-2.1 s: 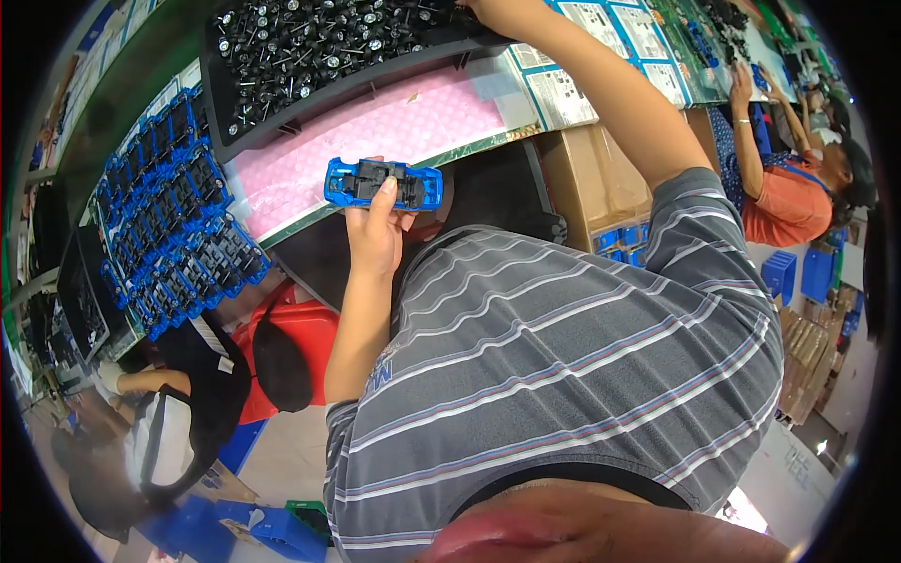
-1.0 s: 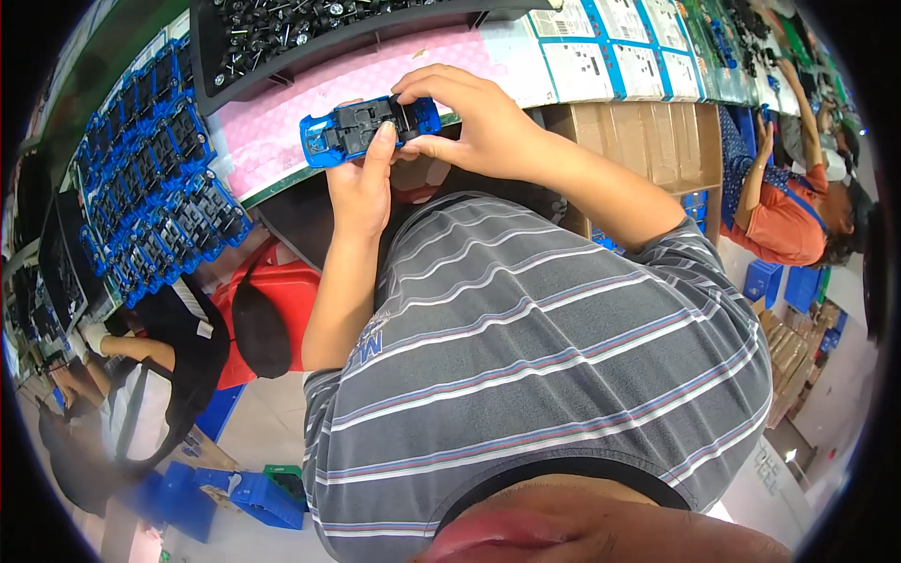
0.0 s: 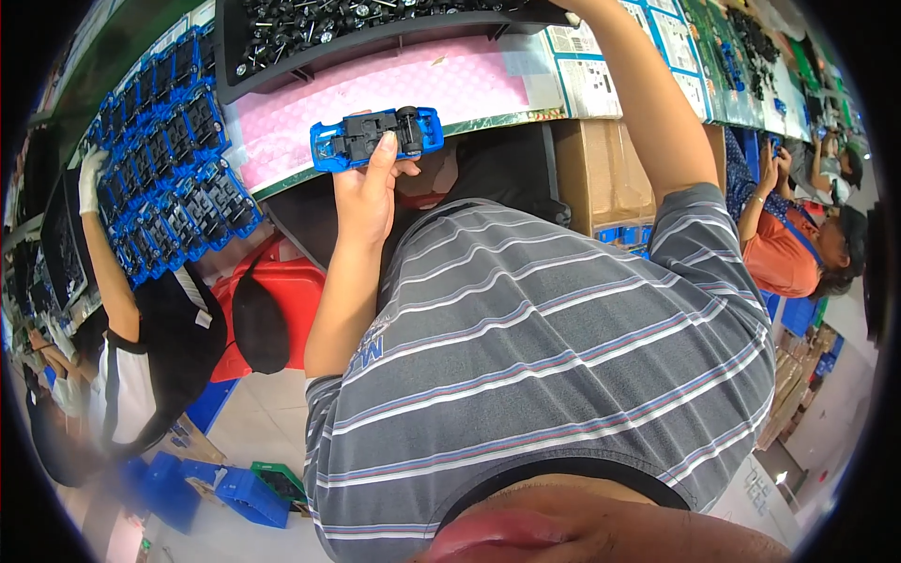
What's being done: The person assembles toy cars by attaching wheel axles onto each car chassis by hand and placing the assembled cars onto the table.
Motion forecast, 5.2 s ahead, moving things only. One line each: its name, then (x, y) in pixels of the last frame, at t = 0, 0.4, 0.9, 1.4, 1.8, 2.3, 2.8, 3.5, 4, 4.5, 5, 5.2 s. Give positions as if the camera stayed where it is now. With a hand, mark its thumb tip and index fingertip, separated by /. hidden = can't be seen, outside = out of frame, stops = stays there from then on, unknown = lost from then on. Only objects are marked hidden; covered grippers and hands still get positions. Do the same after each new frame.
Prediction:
blue toy car chassis: (376, 139) (391, 125) (366, 136) (146, 189) (80, 176) (95, 145) (100, 127) hidden hidden hidden hidden hidden
blue toy car chassis: hidden hidden hidden hidden hidden hidden hidden (721, 101) (717, 96) (512, 134) (400, 162) (385, 161)
metal axle with black wheels: (408, 132) (322, 140) (229, 159) (163, 181) hidden hidden hidden hidden hidden hidden hidden hidden
metal axle with black wheels: hidden (364, 120) (333, 141) (122, 197) hidden hidden hidden hidden hidden hidden hidden hidden
left hand: (392, 137)/(386, 121) (412, 135)/(397, 110) (399, 148)/(395, 139) (139, 190)/(138, 186) (80, 173)/(80, 176) (90, 152)/(92, 156) (104, 148)/(97, 149) (250, 178)/(243, 166) (337, 165)/(331, 153) (511, 149)/(501, 107) (412, 164)/(403, 131) (395, 168)/(381, 129)
right hand: outside (382, 142)/(374, 97) (352, 154)/(338, 107) (450, 85)/(452, 71) (461, 91)/(461, 76) (469, 90)/(468, 77) (467, 101)/(464, 81) (740, 75)/(758, 76) (727, 69)/(737, 69) (534, 125)/(555, 76) outside outside

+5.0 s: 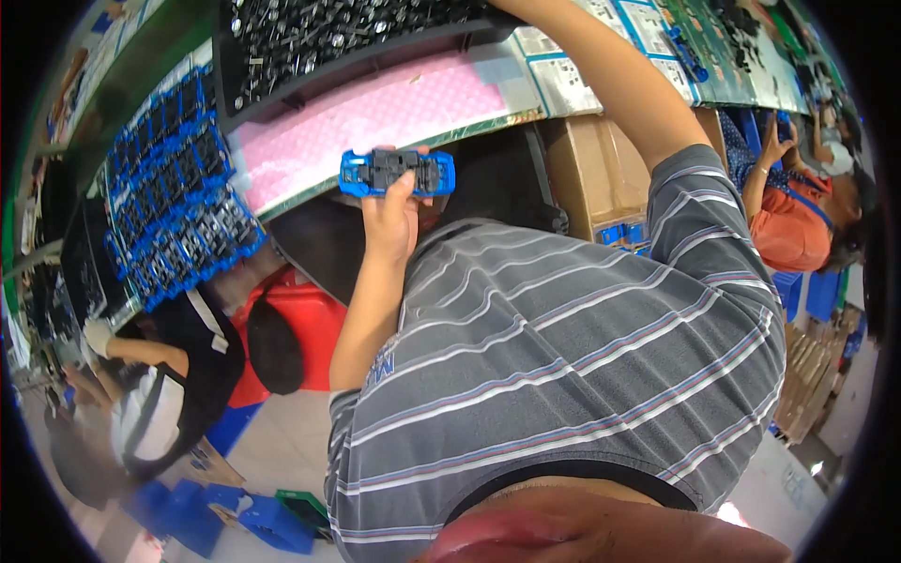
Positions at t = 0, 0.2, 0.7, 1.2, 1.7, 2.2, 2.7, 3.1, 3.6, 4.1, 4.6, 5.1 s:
blue toy car chassis: (397, 173) (383, 172) (392, 159) (392, 187) (389, 196) (383, 191) (389, 164) (375, 159) (379, 156) (390, 155) (200, 217) (89, 205)
metal axle with black wheels: hidden hidden (432, 144) (435, 172) (451, 179) (455, 163) (420, 154) (403, 152) (408, 148) (310, 179) (226, 217) hidden
metal axle with black wheels: hidden hidden hidden hidden hidden hidden hidden hidden hidden (361, 155) (171, 217) hidden
left hand: (408, 172)/(396, 145) (393, 177)/(376, 145) (397, 163)/(380, 127) (402, 192)/(380, 147) (401, 185)/(399, 164) (391, 182)/(391, 166) (395, 168)/(396, 151) (383, 160)/(387, 150) (387, 157)/(394, 146) (413, 174)/(420, 168) (181, 222)/(189, 205) (91, 192)/(98, 195)
right hand: outside outside (443, 154)/(432, 116) (434, 178)/(419, 163) (435, 185)/(423, 187) (453, 183)/(430, 164) (418, 192)/(407, 127) outside (432, 42)/(446, 23) (379, 181)/(353, 123) (454, 104)/(452, 95) (468, 111)/(463, 100)

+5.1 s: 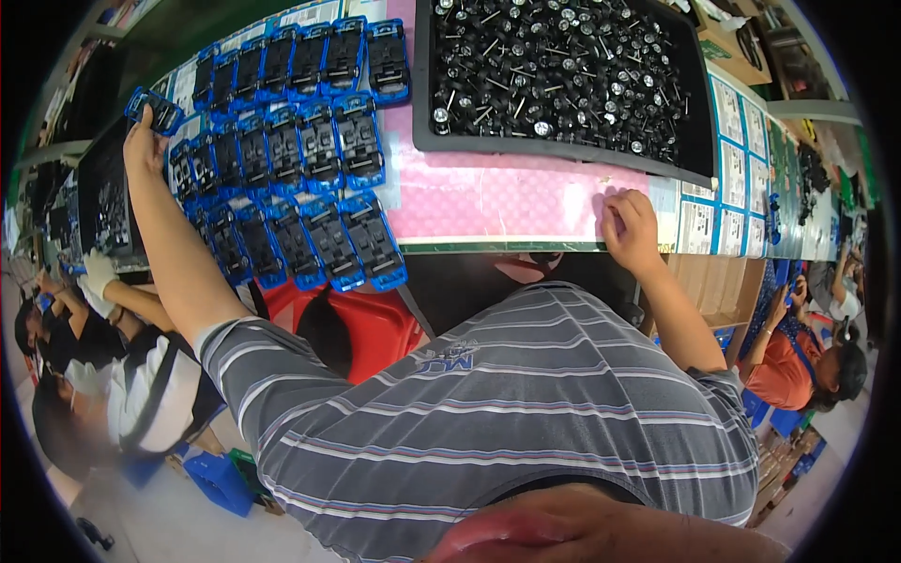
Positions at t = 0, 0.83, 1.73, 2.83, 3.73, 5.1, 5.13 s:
blue toy car chassis: (153, 111) hidden (172, 184) (190, 118) (166, 109) hidden hidden
blue toy car chassis: (773, 220) hidden (769, 203) (746, 202) (742, 196) (628, 292) (625, 289)
left hand: (162, 98)/(168, 104) (206, 81)/(187, 80) (188, 180)/(167, 187) (186, 110)/(178, 114) (176, 117)/(169, 119) (590, 275)/(579, 237) (591, 272)/(580, 234)
right hand: (613, 213)/(615, 203) (641, 225)/(643, 216) (761, 206)/(764, 211) (738, 201)/(749, 211) (734, 197)/(744, 205) (688, 142)/(695, 139) (690, 146)/(697, 143)

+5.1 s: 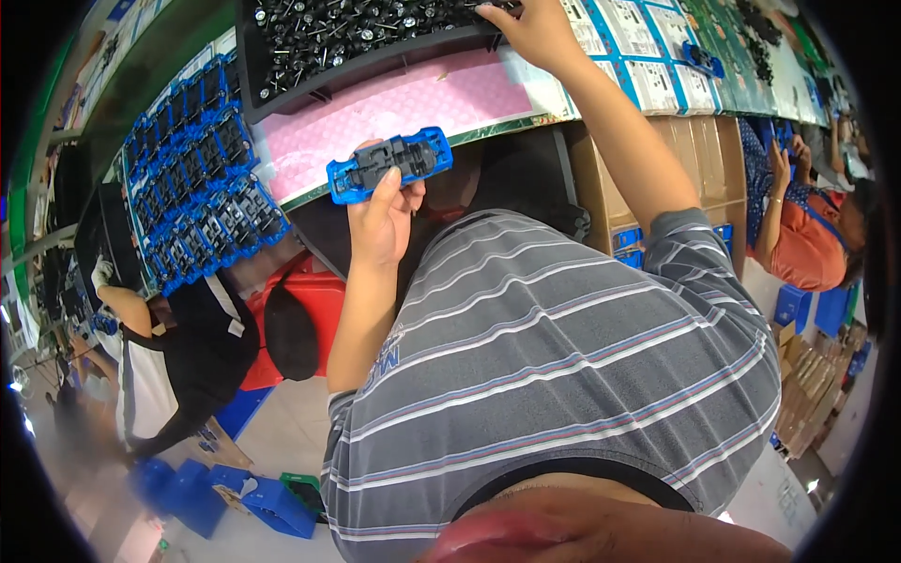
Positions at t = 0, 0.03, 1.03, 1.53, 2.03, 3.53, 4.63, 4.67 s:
blue toy car chassis: (390, 163) (386, 161) (375, 161) (376, 152) (384, 156) (129, 169) hidden hidden
metal axle with black wheels: hidden hidden hidden (472, 22) (350, 158) hidden hidden hidden
left hand: (397, 173)/(383, 143) (397, 169)/(383, 140) (384, 164)/(369, 138) (382, 154)/(373, 131) (408, 170)/(401, 150) (125, 172)/(129, 178) (166, 225)/(167, 214) (181, 231)/(182, 219)
right hand: (485, 2)/outside (487, 4)/outside (489, 18)/outside (456, 21)/(462, 12) (365, 184)/(333, 127) (456, 114)/(454, 106) (581, 88)/(582, 71) (609, 76)/(614, 58)

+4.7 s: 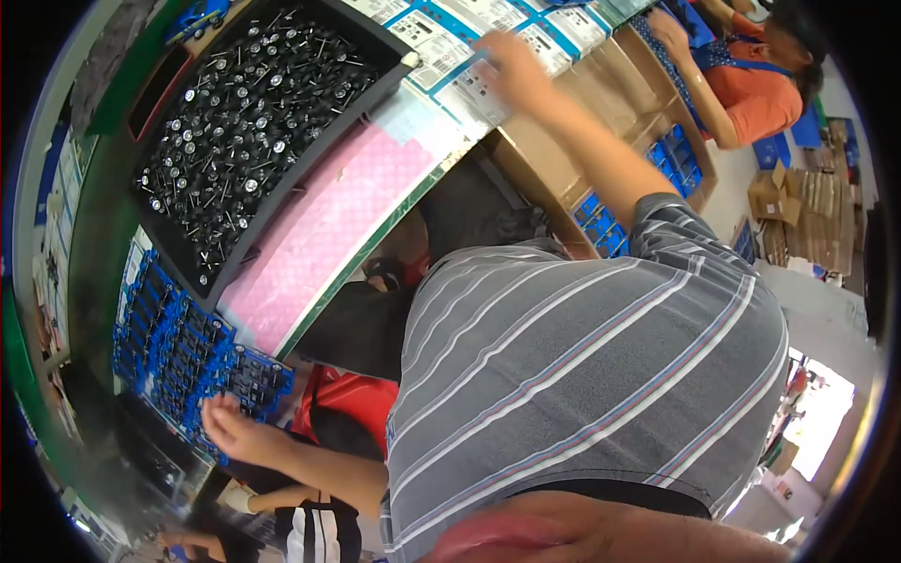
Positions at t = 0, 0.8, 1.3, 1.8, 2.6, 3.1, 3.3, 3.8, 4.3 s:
blue toy car chassis: hidden (358, 239) (342, 260) (343, 241) (331, 251) (344, 239) (343, 236) (328, 263) (168, 456)
metal axle with black wheels: hidden hidden hidden (357, 235) (344, 250) (335, 270) (332, 278) (323, 298) (177, 424)
metal axle with black wheels: hidden hidden hidden hidden hidden (304, 275) (308, 284) (281, 331) (166, 456)
left hand: (215, 409)/(209, 397) (365, 242)/(356, 213) (343, 279)/(350, 258) (342, 256)/(352, 232) (321, 273)/(336, 245) (348, 260)/(346, 244) (353, 254)/(367, 257) (318, 313)/(305, 303) (175, 442)/(168, 430)
right hand: (483, 67)/(478, 49) (378, 121)/(358, 88) (323, 93)/(320, 84) (385, 236)/(359, 213) (354, 82)/(340, 75) (331, 282)/(315, 257) (328, 296)/(301, 264) (331, 305)/(302, 276) (336, 215)/(329, 211)

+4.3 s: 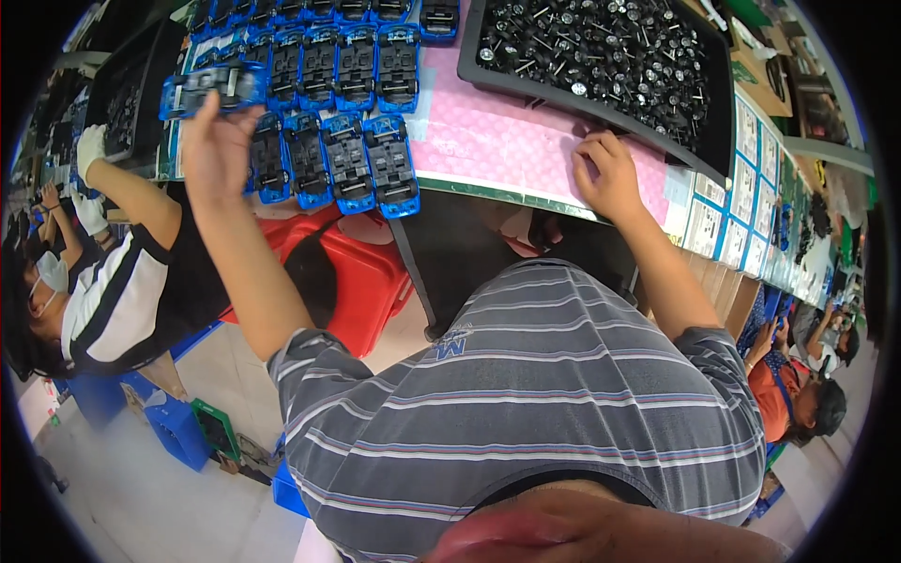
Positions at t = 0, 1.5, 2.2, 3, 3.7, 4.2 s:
blue toy car chassis: (781, 211) hidden (779, 245) (774, 230) (614, 236) (615, 231)
left hand: (213, 97)/(222, 80) (284, 154)/(279, 135) (503, 187)/(495, 163) (620, 221)/(618, 202) (618, 239)/(616, 218) (626, 235)/(620, 213)
right hand: (581, 160)/(584, 152) (648, 213)/(654, 202) (774, 223)/(788, 216) (745, 222)/(754, 218) (766, 200)/(780, 198) (772, 210)/(761, 208)

